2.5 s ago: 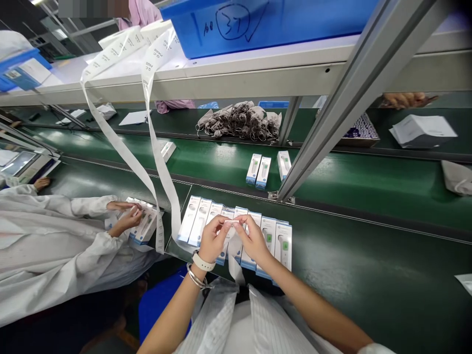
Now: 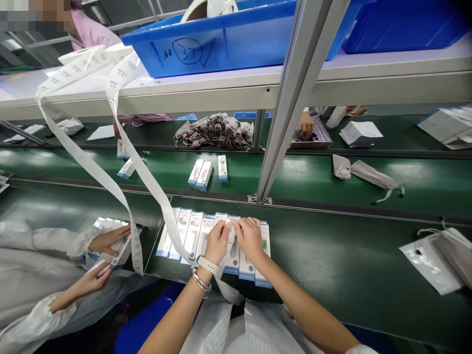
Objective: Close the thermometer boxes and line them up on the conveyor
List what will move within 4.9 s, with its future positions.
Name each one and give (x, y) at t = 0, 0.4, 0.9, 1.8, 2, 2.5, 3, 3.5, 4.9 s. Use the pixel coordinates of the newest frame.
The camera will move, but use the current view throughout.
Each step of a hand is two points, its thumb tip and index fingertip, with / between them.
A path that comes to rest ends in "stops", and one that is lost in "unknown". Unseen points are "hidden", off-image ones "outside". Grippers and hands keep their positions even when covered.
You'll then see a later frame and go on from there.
white QC PASS sticker strip: (151, 185) (154, 185) (151, 181) (161, 189) (179, 177) (161, 174) (174, 170) (169, 177) (172, 167)
left hand: (232, 223)/(230, 232) (237, 218)/(235, 227) (232, 225)/(231, 236) (246, 237)/(243, 245) (250, 230)/(245, 245) (254, 219)/(252, 228) (244, 222)/(241, 234) (256, 233)/(254, 239) (266, 224)/(266, 232)
right hand: (234, 222)/(237, 233) (248, 221)/(243, 213) (237, 220)/(236, 217) (252, 244)/(252, 245) (254, 234)/(256, 244) (262, 225)/(254, 215) (249, 221)/(250, 220) (263, 238)/(258, 230) (275, 233)/(265, 225)

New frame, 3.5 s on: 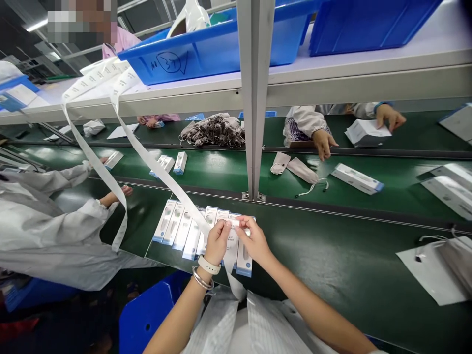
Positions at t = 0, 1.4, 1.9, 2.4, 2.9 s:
white QC PASS sticker strip: (156, 169) (163, 162) (177, 165) (145, 179) (105, 180)
left hand: (231, 223)/(230, 229) (249, 218)/(249, 226) (235, 221)/(234, 233) (105, 229)/(105, 245) (125, 229)/(121, 234)
right hand: (238, 228)/(236, 221) (258, 227)/(249, 219) (248, 227)/(246, 219) (244, 243)/(246, 234) (237, 241)/(238, 238)

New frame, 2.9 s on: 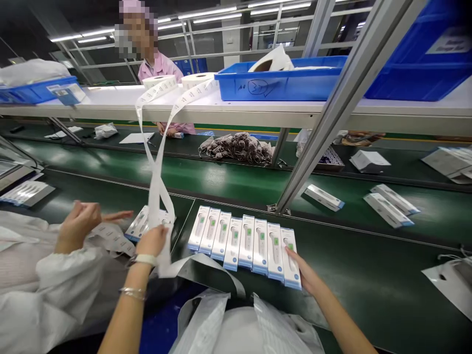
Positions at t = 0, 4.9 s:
row of white and blue thermometer boxes: (246, 244) (66, 182)
left hand: (169, 230)/(165, 235) (106, 214)/(107, 211)
right hand: (285, 249)/(278, 248) (94, 194)/(98, 192)

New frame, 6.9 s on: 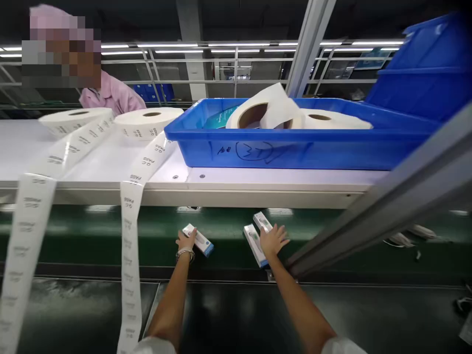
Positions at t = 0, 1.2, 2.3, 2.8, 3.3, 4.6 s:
white QC PASS sticker strip: (130, 251) (130, 251) hidden (126, 276) (202, 246) (183, 216)
white and blue thermometer box: (198, 240) (227, 346) outside stops
white and blue thermometer box: (255, 246) (250, 351) outside stops
white and blue thermometer box: (265, 227) outside outside stops
left hand: (196, 230)/(182, 231) outside/(225, 351) unknown
right hand: (264, 229)/(274, 226) outside/(271, 342) outside unknown

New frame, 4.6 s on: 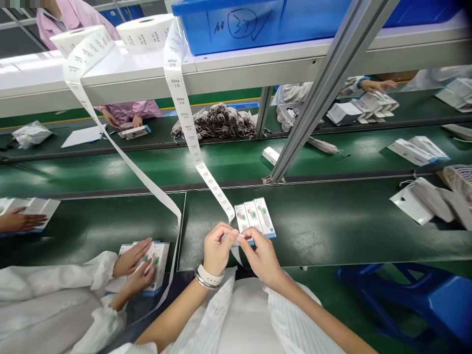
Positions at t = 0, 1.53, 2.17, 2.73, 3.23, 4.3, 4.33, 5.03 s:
white QC PASS sticker strip: (192, 143) (176, 154) (181, 158) (179, 160) hidden (199, 145) (199, 146) (187, 148)
left hand: (236, 230)/(235, 241) (247, 200)/(247, 207) (240, 205)/(243, 208) (234, 209)/(236, 212) unknown

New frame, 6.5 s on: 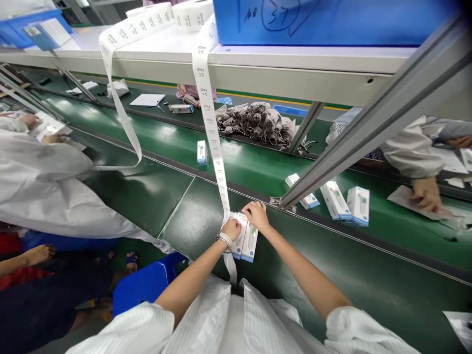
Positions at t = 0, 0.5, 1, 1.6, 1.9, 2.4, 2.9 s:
white QC PASS sticker strip: (215, 146) (220, 146) (220, 147) (221, 147) (219, 148) (220, 150) (209, 160)
right hand: (244, 211)/(244, 213) (243, 210)/(245, 212) (244, 213)/(246, 197) (245, 223)/(241, 213) (244, 221)/(242, 214) (247, 225)/(246, 219) (250, 225)/(249, 223)

